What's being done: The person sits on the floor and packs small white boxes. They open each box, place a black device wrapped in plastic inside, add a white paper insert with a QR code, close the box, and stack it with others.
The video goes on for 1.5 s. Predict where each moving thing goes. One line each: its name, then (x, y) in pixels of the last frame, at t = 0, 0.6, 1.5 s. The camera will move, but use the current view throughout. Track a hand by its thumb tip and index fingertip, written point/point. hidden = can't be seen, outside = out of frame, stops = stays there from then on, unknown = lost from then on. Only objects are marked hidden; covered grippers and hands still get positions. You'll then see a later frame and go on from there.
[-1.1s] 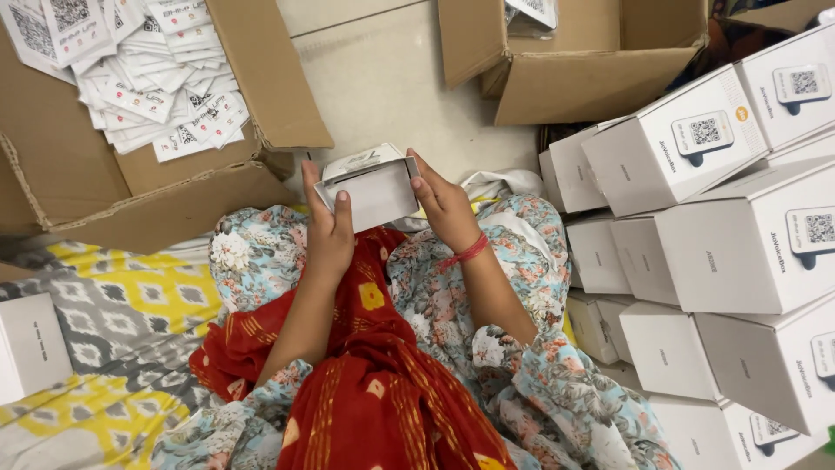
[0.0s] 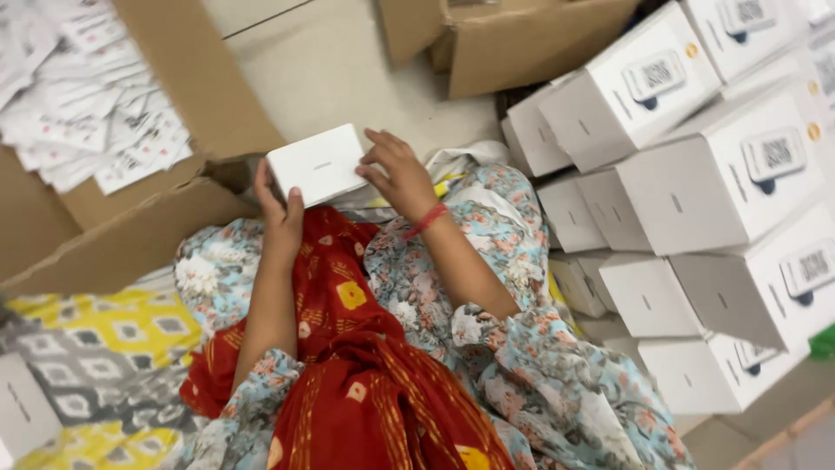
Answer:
small white box: (317, 166) (343, 129) (705, 16)
left hand: (295, 186)/(268, 160) (283, 172)/(274, 149) (333, 189)/(326, 174)
right hand: (361, 169)/(364, 154) (341, 177)/(321, 104) (611, 83)/(652, 2)

